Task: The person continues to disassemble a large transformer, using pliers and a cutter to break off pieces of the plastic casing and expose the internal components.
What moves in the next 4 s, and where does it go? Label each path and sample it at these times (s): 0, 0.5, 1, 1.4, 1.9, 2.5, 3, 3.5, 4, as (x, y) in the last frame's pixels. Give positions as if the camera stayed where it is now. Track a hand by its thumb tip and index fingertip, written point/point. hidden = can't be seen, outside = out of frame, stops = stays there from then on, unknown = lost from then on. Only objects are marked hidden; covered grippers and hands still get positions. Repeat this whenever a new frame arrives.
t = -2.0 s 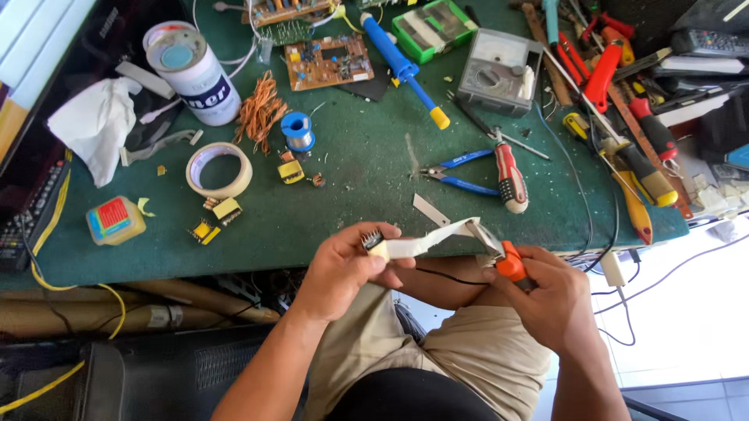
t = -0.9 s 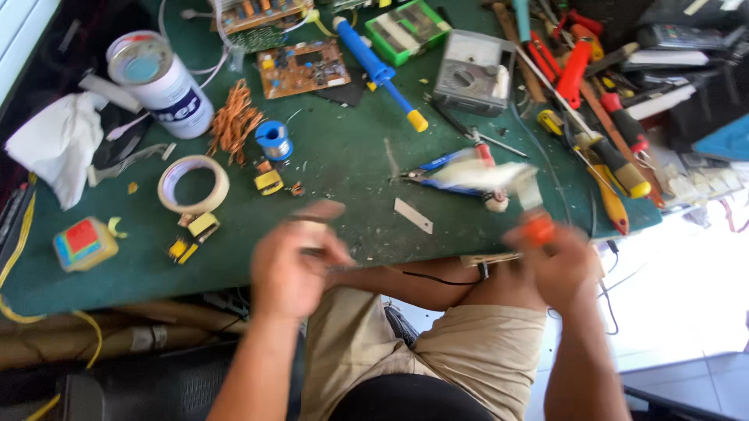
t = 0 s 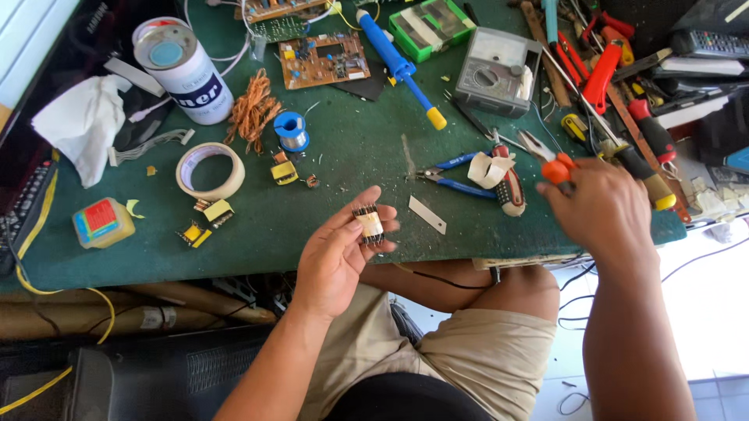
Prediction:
small tape-wrapped transformer bobbin: (370, 226) (386, 220) (386, 240) (360, 231) (365, 221) (382, 223) (393, 227) (397, 228) (399, 229)
orange-handled pliers: (557, 168) (537, 161) stops
snap-off cutter blade: (427, 215) (427, 215) (427, 215) (427, 215) (427, 215) (430, 210) (444, 219) (428, 239) (418, 244)
left hand: (357, 224)/(377, 193) (377, 227)/(386, 192) (377, 243)/(389, 217) (377, 246)/(367, 217) (363, 225)/(368, 199) (374, 225)/(380, 206) (390, 232)/(379, 221) (385, 231)/(386, 212) (389, 231)/(390, 213)
right hand: (542, 189)/(568, 188) (411, 233)/(417, 221) (413, 233)/(410, 237) (407, 271)/(407, 266) (439, 218)/(442, 207) (434, 214)/(436, 206) (444, 228)/(447, 223) (430, 247)/(430, 235) (423, 247)/(420, 241)

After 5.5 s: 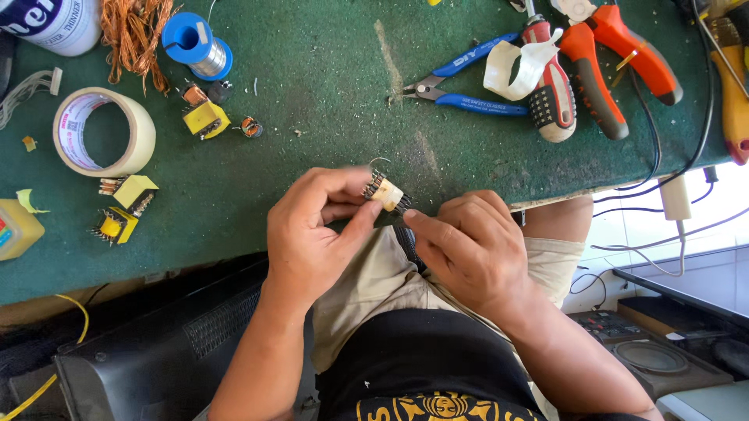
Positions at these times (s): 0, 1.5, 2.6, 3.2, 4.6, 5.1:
small tape-wrapped transformer bobbin: (387, 194) (385, 195) (367, 200) (367, 205) hidden (400, 226)
snap-off cutter blade: hidden (411, 203) (391, 192) (391, 190) (441, 152) (441, 152)
left hand: (376, 199)/(365, 177) (388, 209)/(368, 181) (371, 215)/(347, 184) (362, 219)/(344, 188) unknown
right hand: (425, 220)/(409, 221) (414, 219)/(414, 234) (403, 219)/(405, 211) (399, 212)/(408, 204) (399, 216)/(402, 206) (433, 228)/(421, 225)

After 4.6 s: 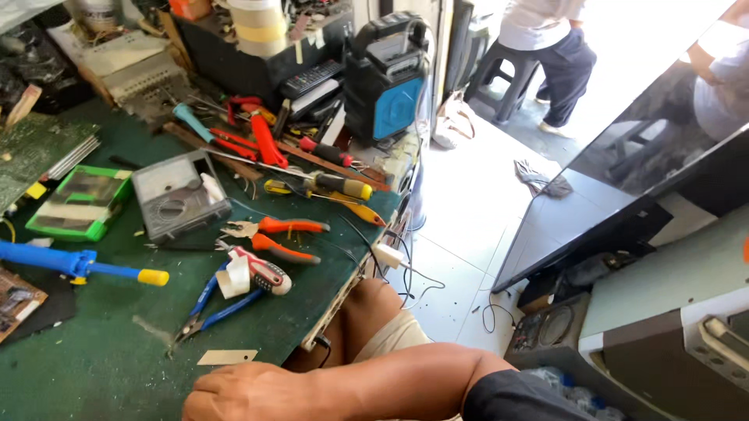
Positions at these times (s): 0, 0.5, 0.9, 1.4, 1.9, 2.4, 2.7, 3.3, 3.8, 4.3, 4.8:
snap-off cutter blade: (227, 357) (227, 357) (227, 357) (227, 357) (227, 357) (227, 357) (227, 357) (209, 363) (216, 394) (208, 400) (201, 406)
right hand: outside (235, 415)/(231, 419) outside (231, 406)/(220, 407) outside (230, 410)/(234, 414) (230, 408)/(221, 410) (217, 368)/(211, 358) (222, 395)/(207, 394) (219, 396)/(189, 413) (234, 384)/(197, 413)

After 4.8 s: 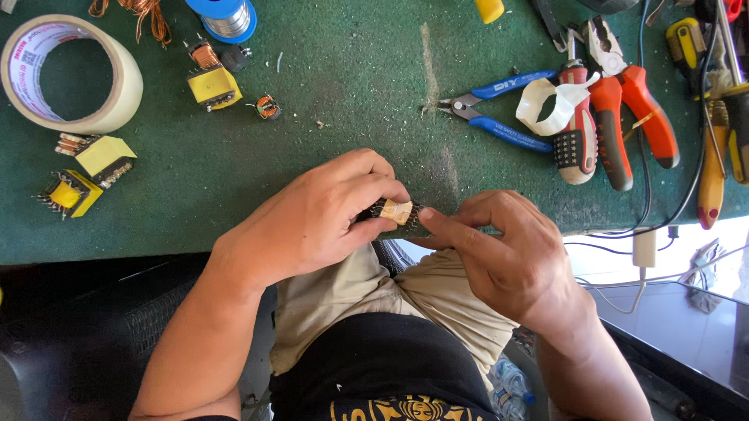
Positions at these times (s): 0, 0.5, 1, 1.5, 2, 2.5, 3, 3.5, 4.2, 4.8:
small tape-wrapped transformer bobbin: (397, 212) (392, 218) (389, 219) (390, 219) (393, 222) (393, 222) (384, 187) (397, 238) (378, 252) (406, 278)
snap-off cutter blade: (424, 210) (417, 208) (414, 215) (412, 218) hidden hidden hidden (450, 177) stops
left hand: (391, 224)/(401, 200) (389, 224)/(400, 209) (384, 223)/(402, 204) (378, 223)/(402, 206) (380, 221)/(402, 209) (381, 222)/(404, 212) (379, 200)/(387, 173) (406, 244)/(387, 248) (382, 258)/(370, 227) (393, 289)/(381, 275)
right hand: (466, 226)/(428, 218) (441, 208)/(418, 202) (434, 221)/(419, 213) (430, 228)/(418, 220) (420, 249)/(429, 246) (415, 244)/(429, 244) (454, 174)/(441, 162) (407, 238)/(409, 230) (426, 266)/(429, 274) (429, 298)/(433, 298)

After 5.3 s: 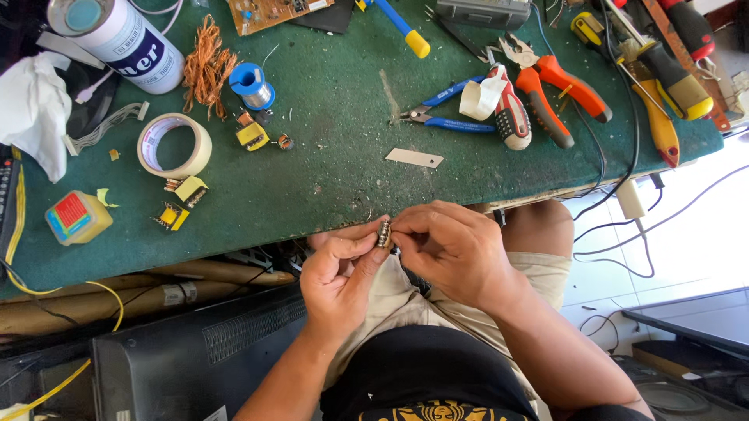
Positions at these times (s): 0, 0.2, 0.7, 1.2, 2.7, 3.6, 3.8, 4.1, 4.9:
small tape-wrapped transformer bobbin: (384, 234) (386, 235) (382, 253) (383, 256) (363, 259) (360, 195) (371, 176) (383, 174) (384, 179)
snap-off cutter blade: (414, 158) (414, 158) (414, 158) (414, 158) (414, 158) (416, 156) (466, 140) (418, 181) (393, 182)
left hand: (386, 251)/(376, 241) (387, 252)/(377, 243) (372, 251)/(369, 230) (371, 254)/(377, 232) (345, 254)/(365, 234) (352, 204)/(343, 183) (368, 186)/(355, 160) (379, 182)/(360, 149) (379, 185)/(369, 166)
right hand: (397, 232)/(400, 234) (401, 231)/(400, 234) (404, 236)/(402, 238) (399, 250)/(402, 206) (432, 221)/(427, 216) (431, 168)/(431, 152) (468, 155)/(473, 139) (429, 201)/(433, 181) (414, 194)/(398, 183)

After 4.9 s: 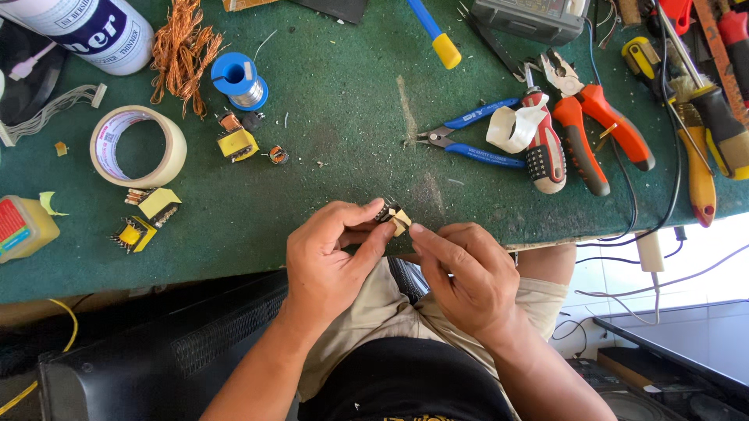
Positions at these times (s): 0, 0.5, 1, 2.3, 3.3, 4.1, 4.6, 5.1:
small tape-wrapped transformer bobbin: (394, 219) (393, 217) (393, 218) (391, 219) (391, 214) (387, 207) (368, 188) (381, 191)
snap-off cutter blade: (405, 226) (404, 229) (407, 226) (421, 233) (406, 237) (411, 218) hidden hidden
left hand: (388, 224)/(377, 202) (387, 223)/(376, 202) (385, 220)/(376, 205) (382, 219)/(374, 201) (385, 215)/(367, 204) (379, 209)/(364, 194) (373, 206)/(359, 195) (384, 179)/(370, 170)
right hand: (428, 240)/(413, 229) (431, 245)/(411, 235) (429, 246)/(415, 245) (432, 255)/(426, 244) (411, 253)/(412, 262) (426, 233)/(426, 218) (388, 225)/(388, 201) (392, 175)/(392, 168)

